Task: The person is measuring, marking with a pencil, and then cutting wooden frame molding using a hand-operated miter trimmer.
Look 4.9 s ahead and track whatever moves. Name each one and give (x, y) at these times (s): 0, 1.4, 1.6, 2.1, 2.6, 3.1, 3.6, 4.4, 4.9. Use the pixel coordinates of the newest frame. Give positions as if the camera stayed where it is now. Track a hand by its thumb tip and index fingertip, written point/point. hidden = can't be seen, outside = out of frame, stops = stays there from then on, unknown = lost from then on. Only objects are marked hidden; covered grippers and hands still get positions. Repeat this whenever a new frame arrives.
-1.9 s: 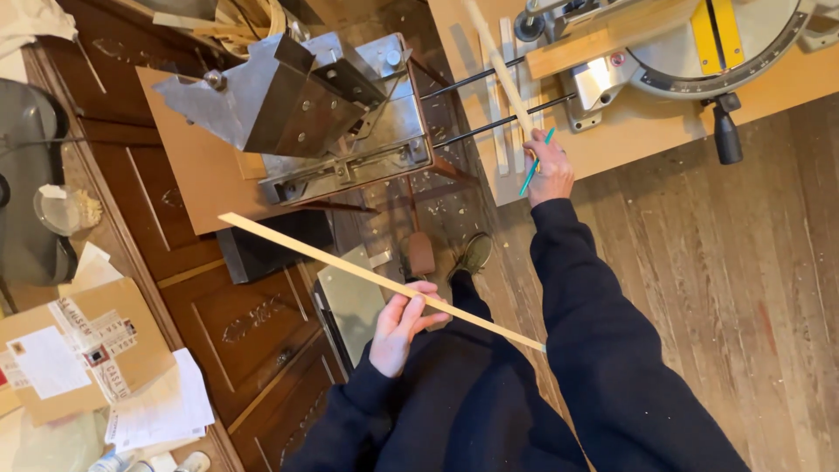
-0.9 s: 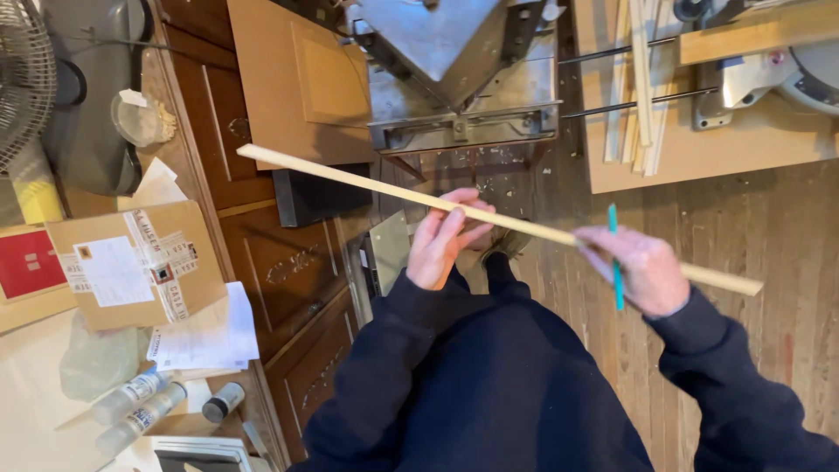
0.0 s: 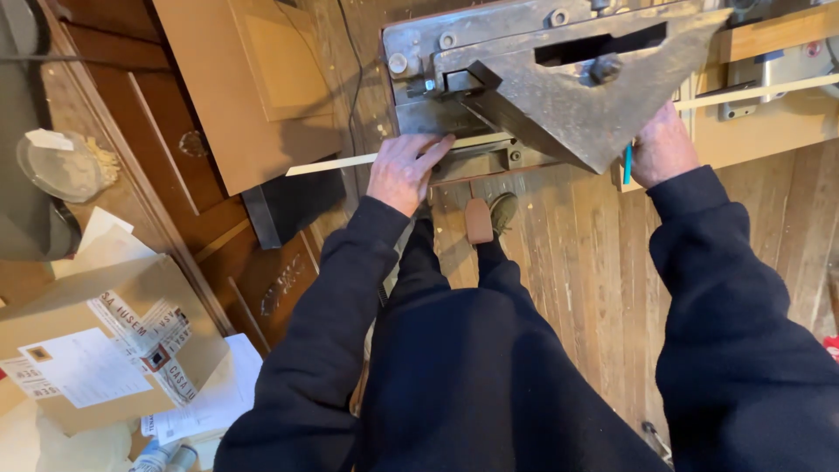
long mitered wooden molding strip: (505, 136) (471, 173) (475, 173) (491, 168) (480, 179) (476, 180) (469, 177) stops
left hand: (423, 165)/(449, 136) (458, 170)/(459, 155) (469, 183)/(463, 158) (463, 171)/(461, 152) (462, 172)/(456, 159) stops
right hand: (614, 143)/(614, 127) (629, 237)/(641, 230) (616, 225)/(626, 219) (592, 167)/(603, 163) (597, 160)/(608, 161) (599, 150)/(609, 150) (603, 145)/(615, 140) (604, 142)/(614, 130) (591, 146)/(602, 135)

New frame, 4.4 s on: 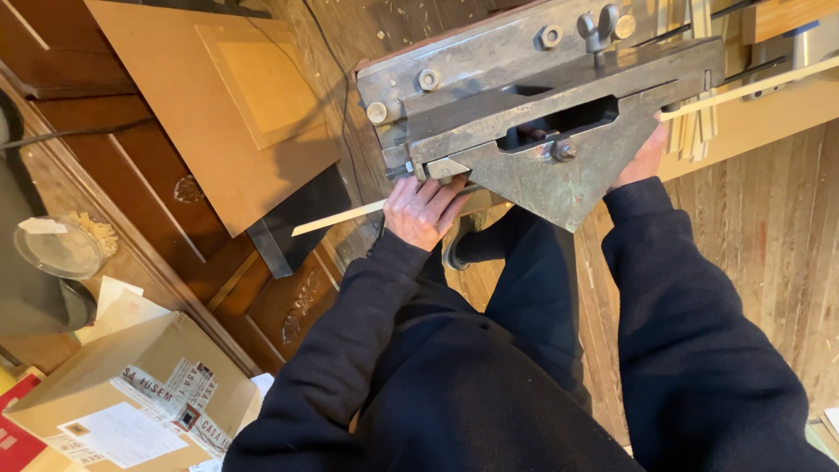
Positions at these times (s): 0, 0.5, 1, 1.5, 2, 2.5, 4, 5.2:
long mitered wooden molding strip: (465, 185) (466, 185) (468, 184) (471, 185) (465, 179) (406, 193) (385, 215) (401, 200)
wooden molding offcut: hidden hidden hidden hidden hidden (731, 72) outside (759, 27)
teal pencil: hidden hidden hidden hidden hidden (601, 129) (824, 63) hidden
left hand: (464, 196)/(461, 179) (464, 196)/(460, 181) (464, 197)/(459, 177) (466, 199)/(463, 178) (460, 191)/(455, 172) (459, 204)/(448, 199) (448, 223)/(441, 204) (462, 196)/(459, 178)
right hand: (612, 125)/(623, 110) (599, 133)/(610, 120) (610, 126)/(629, 109) (609, 128)/(625, 115) (595, 127)/(606, 110) (590, 156)/(608, 127) (817, 56)/(809, 40) (641, 105)/(637, 104)

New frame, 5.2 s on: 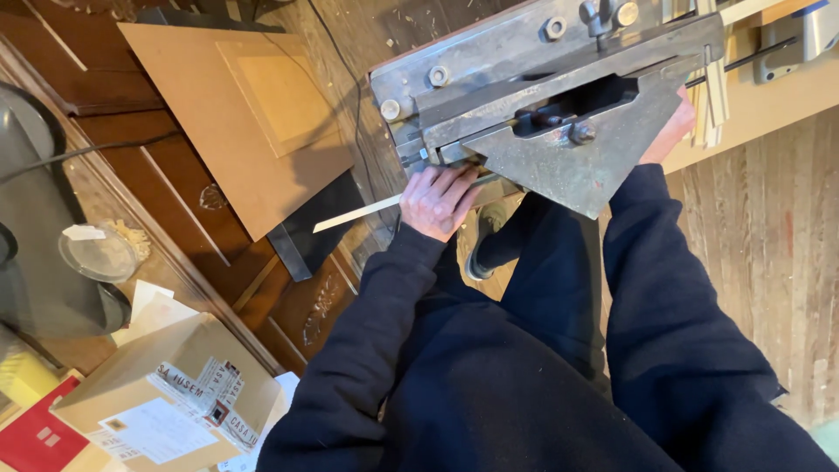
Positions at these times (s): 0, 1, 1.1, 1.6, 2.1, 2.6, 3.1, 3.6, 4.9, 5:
teal pencil: hidden (661, 108) (683, 79) (680, 83) (653, 118) hidden hidden hidden hidden hidden
right hand: (648, 89)/(643, 89) (650, 80)/(644, 71) (653, 82)/(646, 69) (643, 89)/(642, 82) (648, 84)/(635, 89) (645, 87)/(642, 89) (661, 91)/(645, 91) (667, 97)/(648, 94) (642, 85)/(639, 89) (649, 91)/(643, 93)

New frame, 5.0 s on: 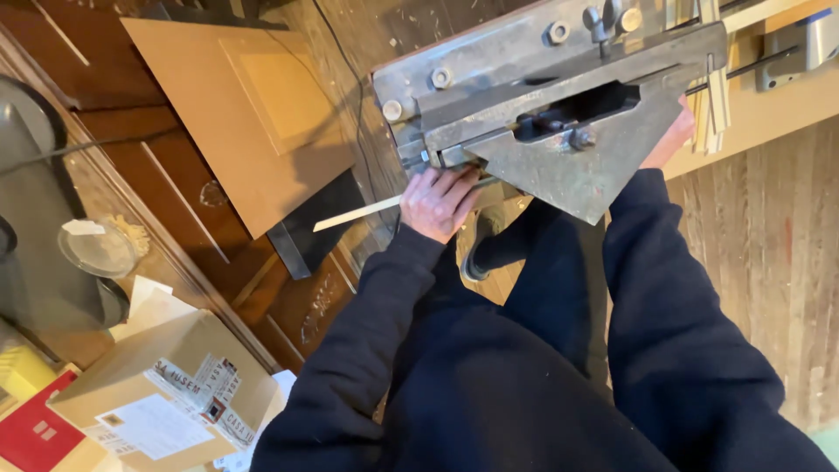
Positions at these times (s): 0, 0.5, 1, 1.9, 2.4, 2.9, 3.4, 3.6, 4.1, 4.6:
teal pencil: hidden hidden (653, 122) (691, 92) (673, 111) (655, 130) hidden hidden hidden hidden
left hand: (476, 186)/(473, 168) (476, 189)/(475, 171) (477, 186)/(475, 172) (477, 188)/(477, 170) (478, 189)/(476, 169) (481, 190)/(478, 175) (476, 190)/(476, 173) (476, 191)/(475, 172) (477, 191)/(475, 174) (479, 189)/(471, 184)
right hand: (656, 95)/(650, 96) (672, 96)/(657, 91) (653, 95)/(646, 101) (657, 92)/(652, 90) (651, 92)/(648, 86) (655, 93)/(646, 101) (647, 111)/(650, 100) (646, 111)/(648, 101) (646, 146)/(646, 139) (652, 168)/(650, 163)

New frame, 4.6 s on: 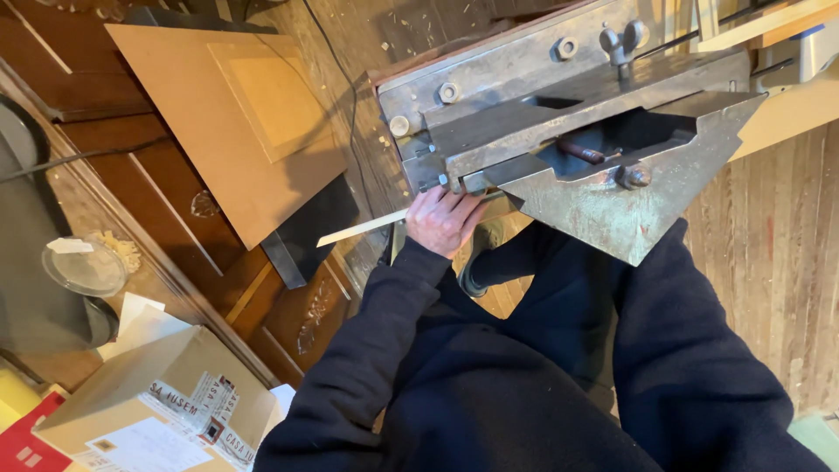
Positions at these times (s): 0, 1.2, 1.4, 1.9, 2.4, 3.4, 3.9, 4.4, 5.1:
teal pencil: hidden hidden hidden hidden (648, 135) (682, 107) (683, 103) (653, 130) hidden
left hand: (483, 202)/(475, 197) (480, 202)/(479, 189) (481, 202)/(477, 190) (478, 199)/(474, 186) (478, 199)/(476, 184) stops
right hand: (647, 177)/(645, 171) (661, 191)/(656, 190) (663, 138)/(655, 139) (651, 103)/(643, 106) (645, 99)/(642, 106) (644, 107)/(646, 96) (640, 106)/(645, 94) (646, 104)/(643, 102) (634, 99)/(632, 99)

